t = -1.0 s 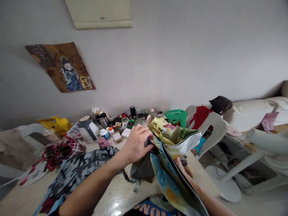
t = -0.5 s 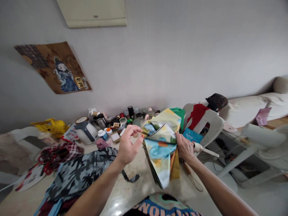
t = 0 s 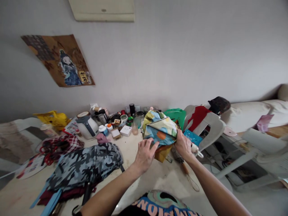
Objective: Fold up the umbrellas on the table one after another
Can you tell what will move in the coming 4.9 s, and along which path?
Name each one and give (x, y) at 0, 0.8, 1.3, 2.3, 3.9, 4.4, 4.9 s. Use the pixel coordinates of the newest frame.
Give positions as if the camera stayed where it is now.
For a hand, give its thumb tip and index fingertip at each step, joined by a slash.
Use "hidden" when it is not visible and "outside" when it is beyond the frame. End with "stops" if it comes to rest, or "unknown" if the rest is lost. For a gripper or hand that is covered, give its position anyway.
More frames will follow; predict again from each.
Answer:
yellow, blue and green patterned folding umbrella: (161, 132) (160, 133) (158, 135) (157, 138) (160, 139) (161, 129) (164, 127)
left hand: (154, 150)/(159, 143) (156, 153)/(157, 143) (162, 144)/(162, 144) (159, 145)/(162, 150) (146, 142)/(144, 133) (159, 145)/(158, 143) (145, 132)/(143, 136)
right hand: (177, 138)/(176, 130) (175, 140)/(174, 135) (173, 140)/(172, 134) (170, 140)/(170, 136) (179, 138)/(176, 131) (172, 139)/(173, 134) (166, 144)/(170, 142)

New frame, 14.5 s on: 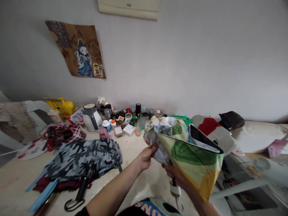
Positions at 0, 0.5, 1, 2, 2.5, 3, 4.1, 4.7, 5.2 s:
yellow, blue and green patterned folding umbrella: (182, 151) (175, 154) (175, 156) (167, 148) (172, 157) (171, 157) (183, 164) (182, 168) (177, 165)
left hand: (156, 145)/(160, 148) (151, 157)/(161, 152) (162, 156)/(165, 156) (171, 154)/(170, 142) (165, 165)/(177, 157) (170, 167)/(178, 161) (183, 186)/(186, 175) (189, 188)/(186, 165) (185, 177)/(186, 166)
right hand: (163, 165)/(172, 168) (169, 180)/(171, 179) (170, 181)/(169, 185) (160, 176)/(162, 171) (168, 194)/(167, 190) (187, 160)/(172, 134) (184, 143)/(184, 137) (188, 144)/(188, 141) (197, 142)/(185, 138)

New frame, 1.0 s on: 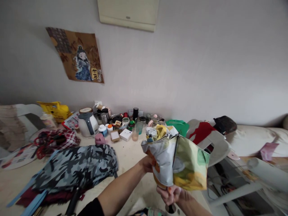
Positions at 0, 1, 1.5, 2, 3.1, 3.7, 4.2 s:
yellow, blue and green patterned folding umbrella: (172, 161) (164, 153) (169, 162) (168, 162) (180, 170) (179, 173) (174, 170)
left hand: (159, 161)/(162, 162) (168, 159)/(167, 147) (163, 171)/(174, 162) (167, 173)/(175, 166) (180, 192)/(183, 181) (186, 194)/(183, 170) (182, 182)/(183, 171)
right hand: (167, 188)/(166, 192) (158, 183)/(160, 178) (166, 202)/(164, 197) (183, 164)/(169, 138) (181, 148)/(180, 142) (184, 148)/(184, 145) (193, 146)/(181, 143)

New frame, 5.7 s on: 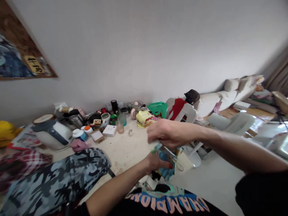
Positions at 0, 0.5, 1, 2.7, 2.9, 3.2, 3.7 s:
yellow, blue and green patterned folding umbrella: (169, 162) (189, 168) (185, 164) (151, 132) (147, 126) (145, 130) (140, 129)
left hand: (174, 168)/(172, 152) (180, 200)/(188, 162) (180, 183)/(182, 169) (152, 146)/(153, 144) (146, 136)/(149, 138) (145, 141)/(147, 141) (148, 135)/(144, 130)
right hand: (155, 145)/(158, 154) (158, 143)/(159, 145) (165, 157)/(165, 156) (154, 132)/(156, 133) (153, 130)/(156, 131) (152, 133)/(155, 136) (152, 136)/(147, 129)

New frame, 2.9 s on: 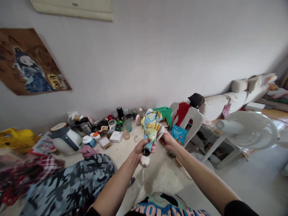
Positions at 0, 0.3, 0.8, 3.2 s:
yellow, blue and green patterned folding umbrella: (151, 131) (149, 135) (145, 134) hidden
left hand: (151, 140)/(154, 142) (150, 145)/(152, 146) (152, 139)/(149, 134) (135, 144)/(134, 144)
right hand: (158, 135)/(161, 136) (156, 137)/(159, 140) (156, 141)/(151, 134) unknown

